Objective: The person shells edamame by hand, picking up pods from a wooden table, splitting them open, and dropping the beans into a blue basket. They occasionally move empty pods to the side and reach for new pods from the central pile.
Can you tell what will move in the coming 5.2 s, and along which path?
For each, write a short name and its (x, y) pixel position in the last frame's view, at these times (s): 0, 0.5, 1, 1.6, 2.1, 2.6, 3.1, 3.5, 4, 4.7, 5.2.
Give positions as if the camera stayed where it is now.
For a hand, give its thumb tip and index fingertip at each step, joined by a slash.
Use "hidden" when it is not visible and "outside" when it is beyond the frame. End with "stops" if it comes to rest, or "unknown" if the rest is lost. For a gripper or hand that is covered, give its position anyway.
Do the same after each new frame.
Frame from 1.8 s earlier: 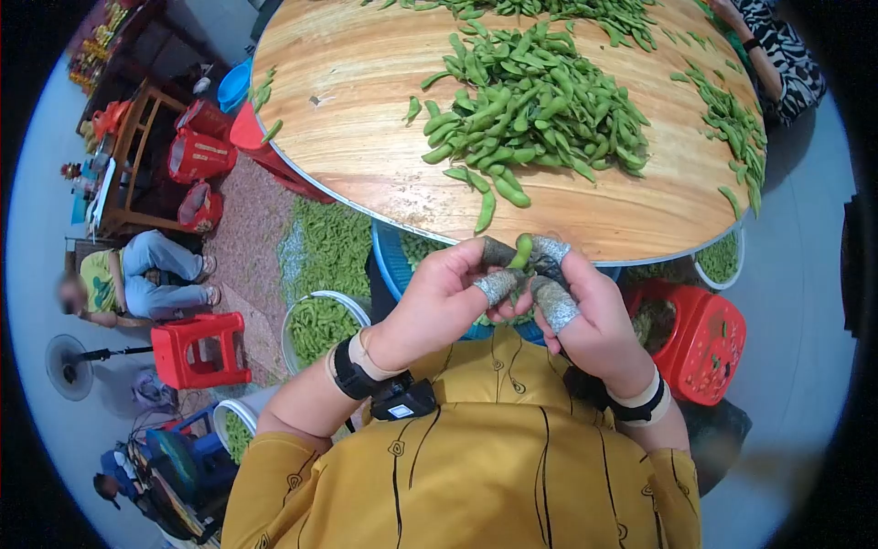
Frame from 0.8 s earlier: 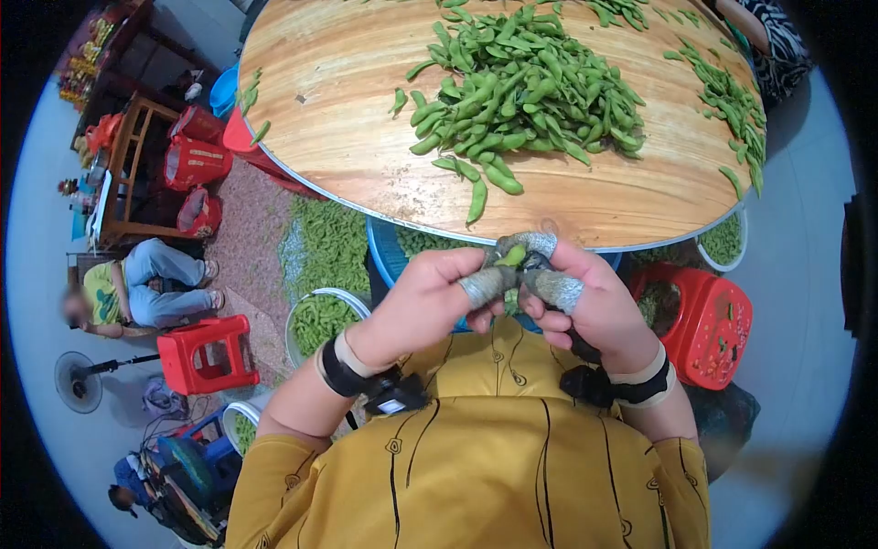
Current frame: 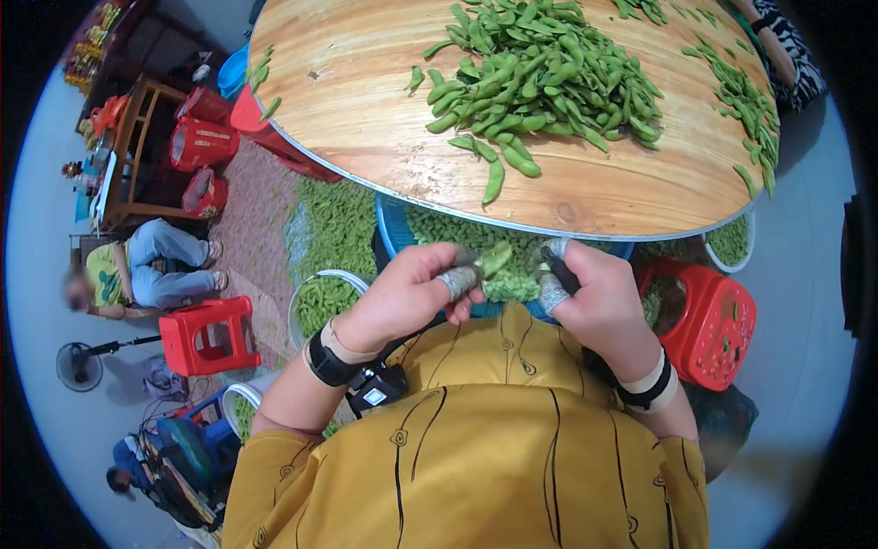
green edamame pod: (494, 183) (494, 183) (494, 183) (527, 244) (532, 232) (533, 261) (528, 254) (526, 267) (516, 265) hidden hidden
left hand: (475, 281)/(485, 291) (506, 332)/(505, 333) (421, 274)/(409, 260) (493, 266)/(508, 235) (513, 258)/(526, 245) (505, 277)/(526, 271) (509, 263)/(506, 269) (501, 284)/(513, 287) (484, 281)/(490, 279) (486, 315)/(477, 310) (448, 168)/(462, 144)
right hand: (548, 287)/(553, 265) (514, 308)/(520, 303) (499, 297)/(519, 282) (551, 239)/(540, 226) (558, 277)/(534, 240) (560, 287)/(528, 254) (552, 282)/(527, 255) (542, 282)/(551, 260) (534, 290)/(546, 265) (515, 306)/(521, 307) (513, 305)/(531, 293)

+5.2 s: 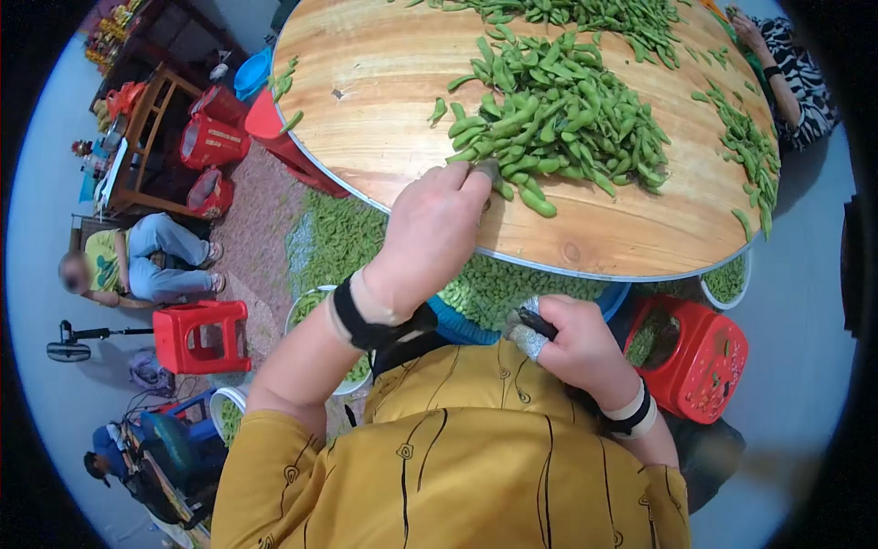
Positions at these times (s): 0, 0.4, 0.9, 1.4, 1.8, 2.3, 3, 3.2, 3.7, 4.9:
green edamame pod: (501, 185) (512, 226) (530, 250) (536, 268) (545, 280) (538, 278) (534, 273) (536, 279) (530, 299) (475, 307)
left hand: (466, 203)/(481, 182) (488, 248)/(508, 230) (506, 276)/(523, 265) (502, 281)/(515, 268) (522, 300)/(538, 297) (500, 290)/(515, 276) (501, 297)/(511, 273) (517, 300)/(516, 289) (504, 313)/(519, 310) (447, 313)/(473, 307)
right hand: (516, 336)/(534, 326) (545, 298)/(539, 274) (552, 291)/(542, 259) (556, 297)/(539, 260) (566, 300)/(540, 273) (557, 299)/(536, 276) (551, 302)/(534, 288) (555, 309)/(536, 297) (540, 315)/(566, 306) (538, 330)/(543, 321)

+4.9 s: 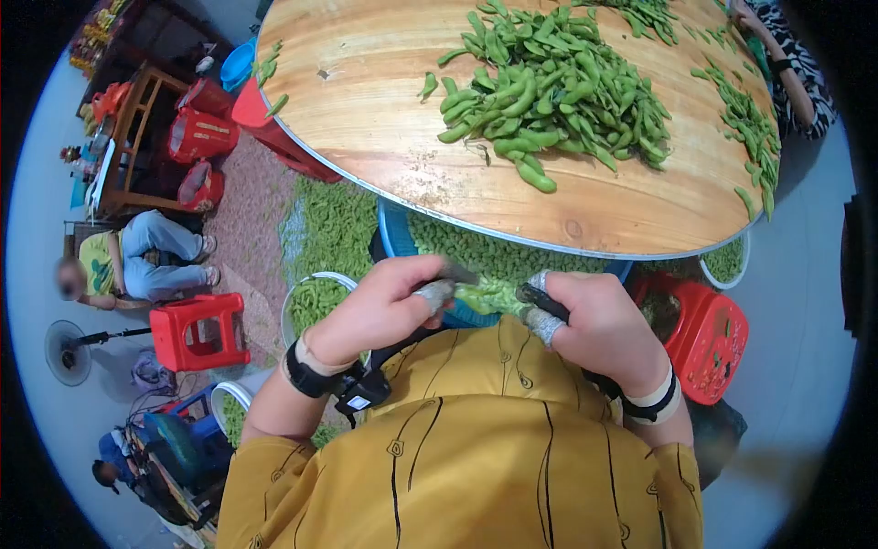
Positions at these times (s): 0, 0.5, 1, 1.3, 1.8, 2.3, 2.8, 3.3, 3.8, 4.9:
plump green edamame pod: (535, 178) (539, 182) (535, 225) (543, 236) (544, 244) (536, 255) (533, 255) hidden hidden hidden
left hand: (444, 297)/(471, 289) (418, 276)/(430, 252) (507, 256)/(520, 250) (516, 259)/(524, 253) (513, 270)/(520, 254) (519, 277)/(526, 235) (504, 274)/(536, 251) (429, 302)/(445, 288) (459, 159)/(472, 141) (454, 127)/(461, 108)
right hand: (541, 313)/(546, 302) (561, 202)/(568, 187) (563, 270)/(549, 237) (561, 282)/(540, 240) (566, 284)/(539, 233) (559, 293)/(532, 257) (555, 283)/(563, 245) (527, 302)/(538, 284) (545, 310)/(545, 287) (551, 218)/(559, 195)

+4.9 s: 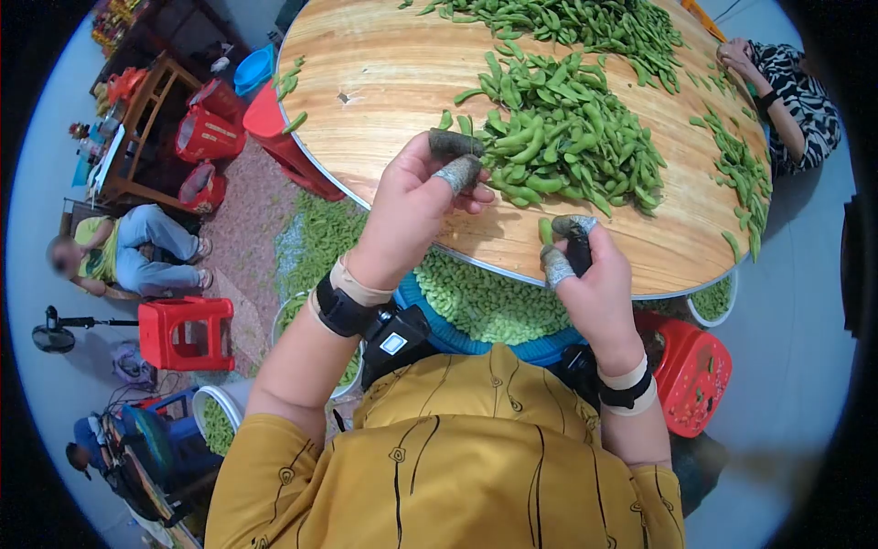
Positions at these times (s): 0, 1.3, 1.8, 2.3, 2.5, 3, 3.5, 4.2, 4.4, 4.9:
green edamame pod: (546, 231) (543, 262) (541, 308) (538, 290) (534, 297) (519, 373) (512, 344) (509, 321) (507, 359) (494, 365)
left hand: (471, 169)/(477, 152) (522, 292)/(535, 291) (520, 313)/(538, 320) (518, 311)/(520, 314) (514, 310)/(518, 324) (501, 373)/(506, 388) (490, 353)/(496, 352) (496, 328)/(485, 329) (487, 371)/(494, 378) (467, 376)/(474, 389)
right hand: (548, 257)/(557, 236) (555, 307)/(540, 263) (560, 325)/(533, 306) (552, 326)/(533, 298) (551, 321)/(552, 292) (521, 393)/(519, 369) (532, 341)/(540, 320) (523, 342)/(534, 326) (526, 368)/(532, 349) (508, 374)/(518, 355)

